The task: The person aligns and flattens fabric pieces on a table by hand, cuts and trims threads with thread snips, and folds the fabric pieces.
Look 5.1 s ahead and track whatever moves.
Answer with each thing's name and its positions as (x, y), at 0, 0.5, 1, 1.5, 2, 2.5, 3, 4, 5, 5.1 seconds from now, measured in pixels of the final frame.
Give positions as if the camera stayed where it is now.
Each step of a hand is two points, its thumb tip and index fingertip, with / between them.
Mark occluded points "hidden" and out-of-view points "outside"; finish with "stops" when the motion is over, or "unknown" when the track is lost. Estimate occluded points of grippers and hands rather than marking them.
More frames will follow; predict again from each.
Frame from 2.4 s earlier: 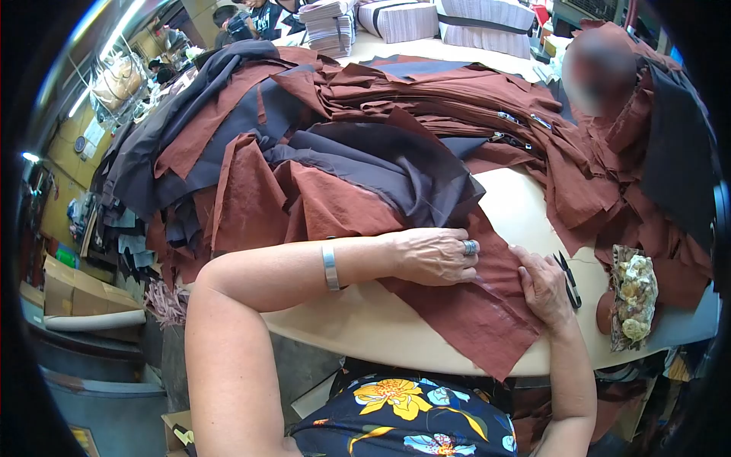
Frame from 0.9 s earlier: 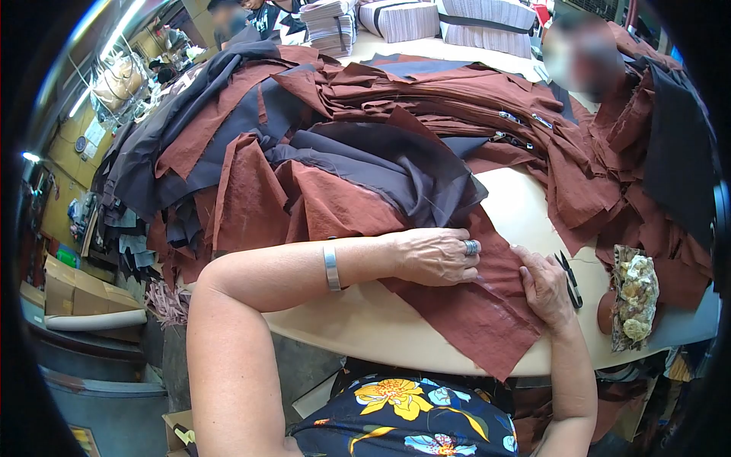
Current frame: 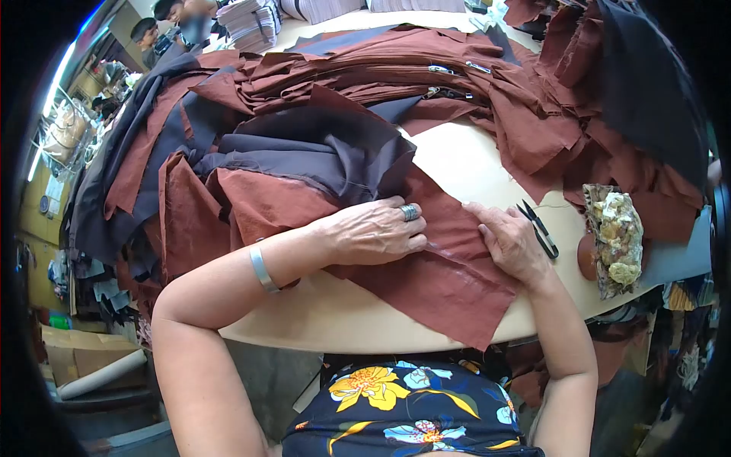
rust-red zippered fabric piece with dark lining: (326, 192) (314, 191) (321, 185) (321, 184) (318, 192) (317, 193) (311, 192) (323, 187) (351, 208) (353, 210)
left hand: (405, 245)/(407, 241) (409, 245)/(411, 236) (413, 243)/(411, 235) (412, 242)/(411, 235) (410, 248)/(410, 241) (398, 246)/(402, 240) (384, 235)/(387, 230) (364, 217)/(369, 204) (450, 288)/(480, 274) (449, 290)/(478, 276)
right hand: (485, 228)/(466, 204) (484, 224)/(467, 202) (484, 223)/(469, 202) (485, 223)/(469, 202) (484, 223)/(466, 201) (483, 224)/(463, 203) (483, 224)/(464, 204) (457, 216)/(461, 158) (491, 237)/(485, 200) (493, 237)/(487, 199)

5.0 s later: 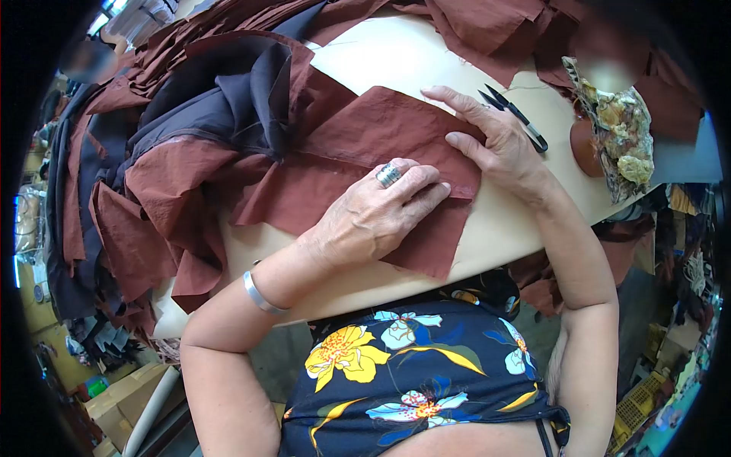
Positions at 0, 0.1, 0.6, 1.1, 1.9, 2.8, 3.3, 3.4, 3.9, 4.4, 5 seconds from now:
rust-red zippered fabric piece with dark lining: (254, 154) (257, 155) (256, 155) (251, 156) (260, 153) stops
left hand: (412, 214)/(447, 189) (412, 216)/(445, 191) (422, 227)/(460, 203) (395, 221)/(422, 185) (376, 225)/(411, 190) (387, 232)/(421, 190) (360, 225)/(384, 200) (361, 224)/(385, 200) (363, 216)/(397, 176) (379, 228)/(427, 195) (353, 211)/(375, 172)
right hand: (451, 137)/(428, 89) (454, 137)/(430, 88) (454, 134)/(429, 94) (445, 131)/(415, 87) (450, 139)/(417, 95) (435, 188)/(405, 91) (415, 128)/(402, 68) (416, 124)/(395, 70) (419, 116)/(387, 79) (420, 117)/(387, 83) (400, 111)/(367, 65)

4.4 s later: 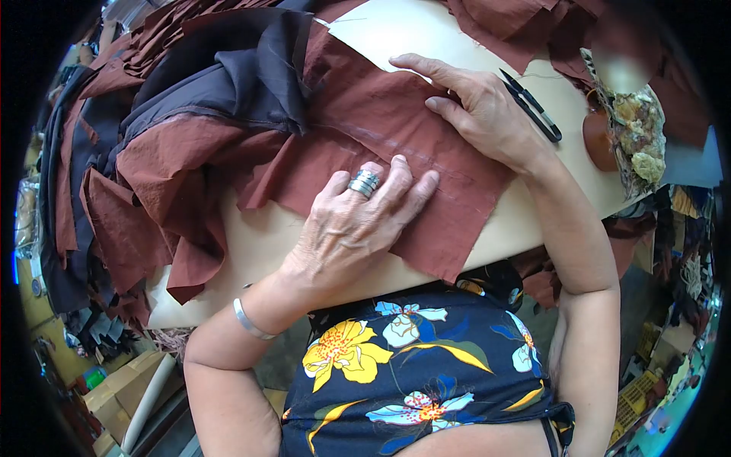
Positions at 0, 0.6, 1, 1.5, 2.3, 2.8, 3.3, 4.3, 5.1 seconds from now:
rust-red zippered fabric piece with dark lining: (268, 133) (265, 131) (268, 131) (272, 130) (267, 130) (268, 131) (265, 131) (265, 132) (241, 125)
left hand: (387, 213)/(439, 179) (359, 194)/(384, 152) (356, 196)/(400, 158) (361, 202)/(411, 162) (335, 199)/(361, 166) (335, 189)/(374, 146) (326, 185)/(353, 152) (340, 207)/(373, 190) (287, 147)/(304, 120)
right hand: (433, 98)/(400, 59) (411, 90)/(378, 40) (413, 91)/(382, 43) (450, 181)/(406, 75) (394, 89)/(361, 36) (394, 92)/(363, 46) (388, 90)/(355, 34) (371, 80)/(364, 24) (380, 170)/(327, 148)

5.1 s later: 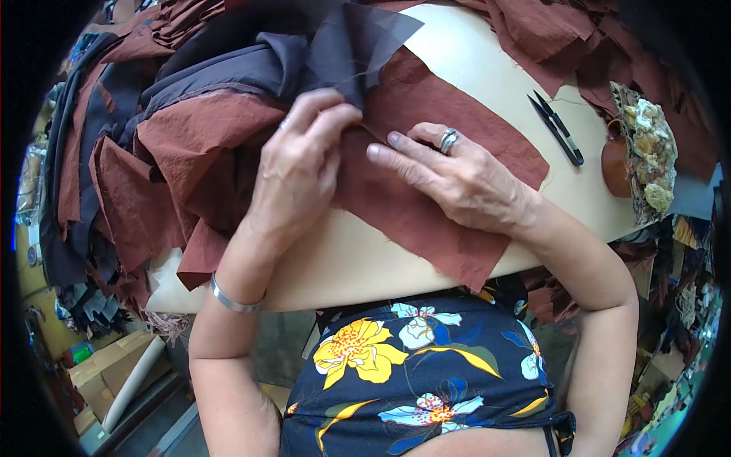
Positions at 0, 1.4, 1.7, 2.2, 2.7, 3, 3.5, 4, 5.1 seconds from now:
rust-red zippered fabric piece with dark lining: (286, 109) (309, 121) (312, 117) (304, 114) (304, 112) (314, 111) (316, 116) (305, 91) (305, 116)
left hand: (330, 139)/(354, 114) (324, 106)/(335, 67) (321, 104)/(336, 67) (313, 97)/(320, 60) (296, 90)/(304, 71) (303, 92)/(326, 66) (305, 148)/(321, 100) (345, 171)/(363, 114) (352, 127)/(344, 95)
right hand: (421, 174)/(374, 145) (406, 175)/(384, 153) (410, 169)/(382, 153) (394, 162)/(370, 146) (396, 164)/(373, 147) (404, 165)/(366, 136) (508, 259)/(489, 210) (585, 153)/(606, 110) (418, 83)/(423, 0)

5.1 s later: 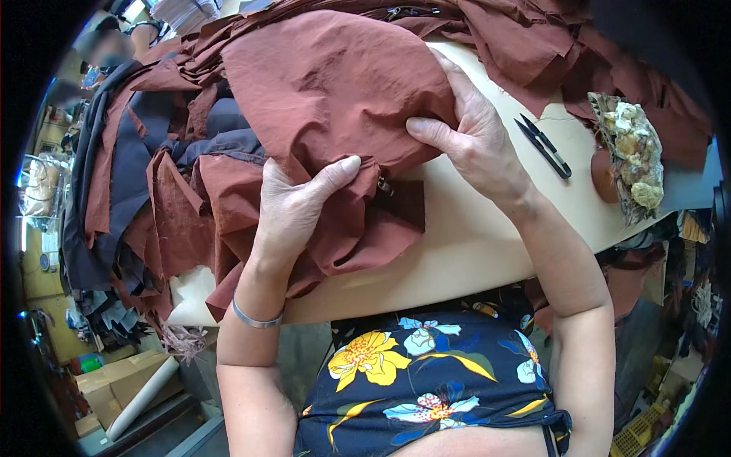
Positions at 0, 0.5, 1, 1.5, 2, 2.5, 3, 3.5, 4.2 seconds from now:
rust-red zippered fabric piece with dark lining: (320, 154) (329, 160) (330, 160) (339, 163) (342, 168) (342, 170) (345, 172) stops
left hand: (357, 162)/(350, 136) (377, 158)/(361, 129) (375, 169)/(356, 131) (390, 177)/(361, 132) (392, 191)/(358, 132) (382, 180)/(348, 124) (389, 190)/(349, 123) (386, 193)/(349, 124) (383, 194)/(356, 129)
right hand: (406, 123)/(406, 51) (412, 128)/(408, 60) (412, 128)/(408, 64) (401, 164)/(409, 72) (411, 167)/(396, 100) (408, 155)/(398, 94) (405, 167)/(395, 99) (410, 181)/(386, 119) (410, 185)/(384, 131)

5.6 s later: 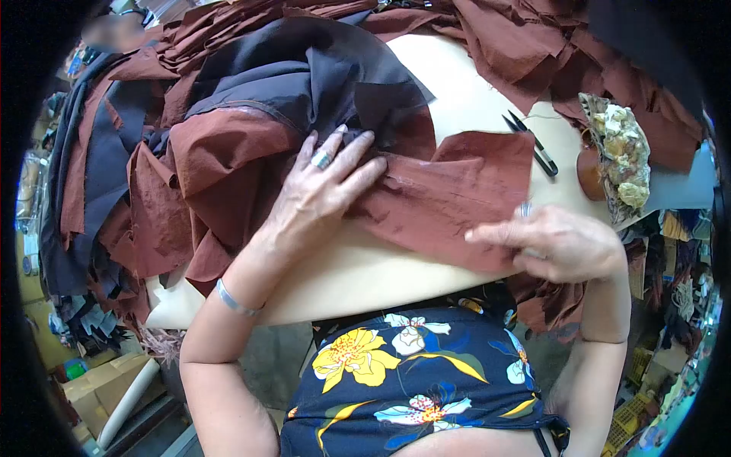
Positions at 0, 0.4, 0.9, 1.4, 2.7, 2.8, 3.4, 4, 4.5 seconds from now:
rust-red zippered fabric piece with dark lining: (303, 137) (317, 139) (290, 154) (280, 168) (318, 129) (317, 129) (316, 77) (330, 92) (287, 93)
left hand: (341, 187)/(377, 160) (347, 207)/(379, 170) (395, 230)/(419, 186) (149, 181)/(147, 182) (123, 91)/(126, 72) (151, 122)/(150, 91) (164, 30)/(186, 14) (237, 114)/(232, 104) (146, 133)/(146, 107)
right hand: (525, 247)/(482, 234) (399, 254)/(394, 181) (420, 249)/(419, 181) (468, 180)/(420, 146) (449, 36)/(443, 21) (452, 50)/(449, 29) (468, 5)/(479, 6) (412, 99)/(397, 43) (463, 31)/outside

